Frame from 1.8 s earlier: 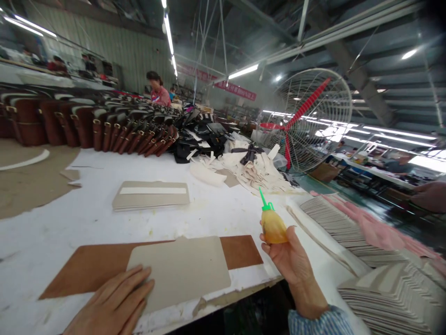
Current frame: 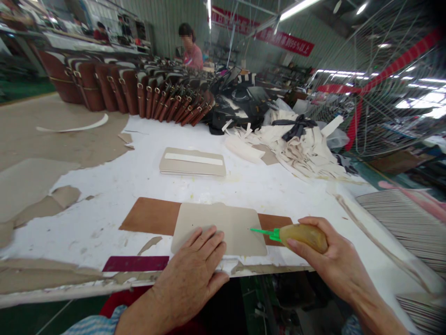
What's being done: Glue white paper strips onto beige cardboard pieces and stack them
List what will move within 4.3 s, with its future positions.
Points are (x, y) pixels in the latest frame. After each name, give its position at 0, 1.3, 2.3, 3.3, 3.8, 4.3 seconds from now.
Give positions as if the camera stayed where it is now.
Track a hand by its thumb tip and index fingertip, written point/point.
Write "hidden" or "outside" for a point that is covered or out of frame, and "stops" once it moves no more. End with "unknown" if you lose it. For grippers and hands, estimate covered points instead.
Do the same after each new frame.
yellow glue bottle with green nozzle: (301, 236) (297, 229) (290, 231) (290, 231) (293, 233) (295, 231)
right hand: (287, 235)/(297, 225) (284, 226)/(294, 226) (280, 229)/(286, 228) (278, 230)/(286, 228) (281, 232)/(290, 230) (282, 228)/(291, 229)

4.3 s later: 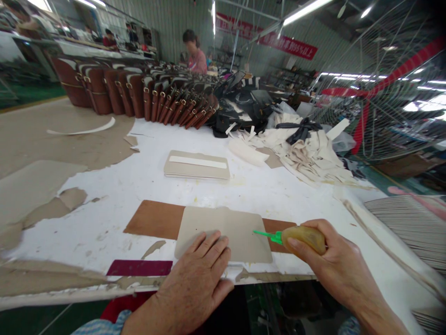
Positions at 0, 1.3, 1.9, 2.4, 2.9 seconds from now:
yellow glue bottle with green nozzle: (302, 238) (281, 236) (242, 228) (234, 226) (231, 224)
beige cardboard piece: (224, 234) (224, 239) (219, 241) stops
left hand: (230, 283)/(232, 252) (210, 271)/(215, 255) (184, 259)/(190, 245) stops
right hand: (289, 235)/(297, 236) (268, 228)/(277, 224) (231, 230)/(240, 225) (223, 226)/(231, 223) (221, 222)/(227, 218)

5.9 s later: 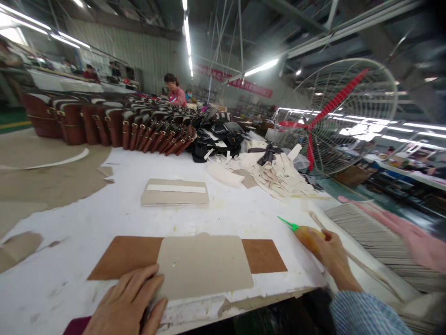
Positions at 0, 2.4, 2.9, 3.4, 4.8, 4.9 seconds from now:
white paper strip: (224, 174) (220, 173) (207, 204) (202, 301) (207, 258) (207, 256)
right hand: (308, 227)/(316, 232) (226, 180)/(228, 177) (228, 211)/(238, 218) (245, 301)/(248, 306) (242, 253)/(245, 255) (242, 253)/(245, 255)

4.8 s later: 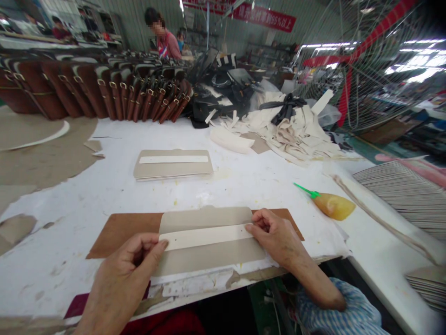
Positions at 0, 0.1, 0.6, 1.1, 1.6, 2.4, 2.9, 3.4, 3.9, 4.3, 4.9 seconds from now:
left hand: (164, 243)/(162, 245) (164, 241)/(161, 243) (165, 241)/(160, 243) (167, 240)/(161, 243) (167, 241)/(163, 246) (164, 246)/(166, 254) (162, 249)/(165, 259) (164, 243)/(167, 245) (164, 244)/(167, 236) (165, 244)/(176, 243) (156, 264)/(182, 239)
right hand: (250, 224)/(254, 226) (250, 224)/(253, 225) (250, 224)/(254, 228) (249, 225)/(253, 230) (249, 225)/(248, 233) (245, 229)/(248, 232) (246, 232)/(252, 235) (244, 233)/(253, 236) (246, 235)/(255, 237) (245, 233)/(253, 237) (248, 228)/(250, 235)

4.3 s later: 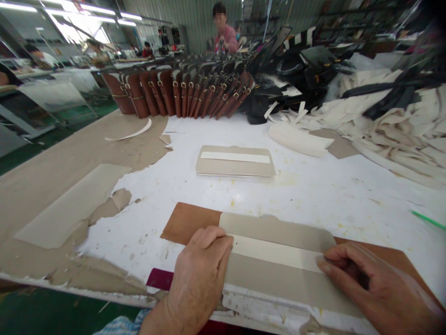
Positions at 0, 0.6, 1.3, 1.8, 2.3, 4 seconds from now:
beige cardboard piece: (276, 257) (276, 257) (276, 257) (276, 257) (276, 257) (273, 240)
white paper strip: (275, 252) (275, 250) (272, 249) (271, 248) (270, 248) (275, 234)
left hand: (224, 244)/(235, 246) (213, 260)/(237, 241) (206, 264)/(235, 248) (208, 267)/(236, 248) (211, 265)/(232, 245) (188, 251)/(190, 221)
right hand: (319, 260)/(329, 268) (330, 257)/(331, 268) (353, 289)/(316, 262) (349, 292)/(321, 258) (342, 292)/(317, 258) unknown

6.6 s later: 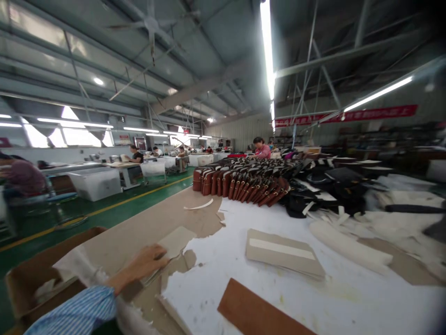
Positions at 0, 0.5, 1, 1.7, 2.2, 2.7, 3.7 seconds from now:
beige cardboard piece: hidden hidden (312, 330) outside outside outside hidden

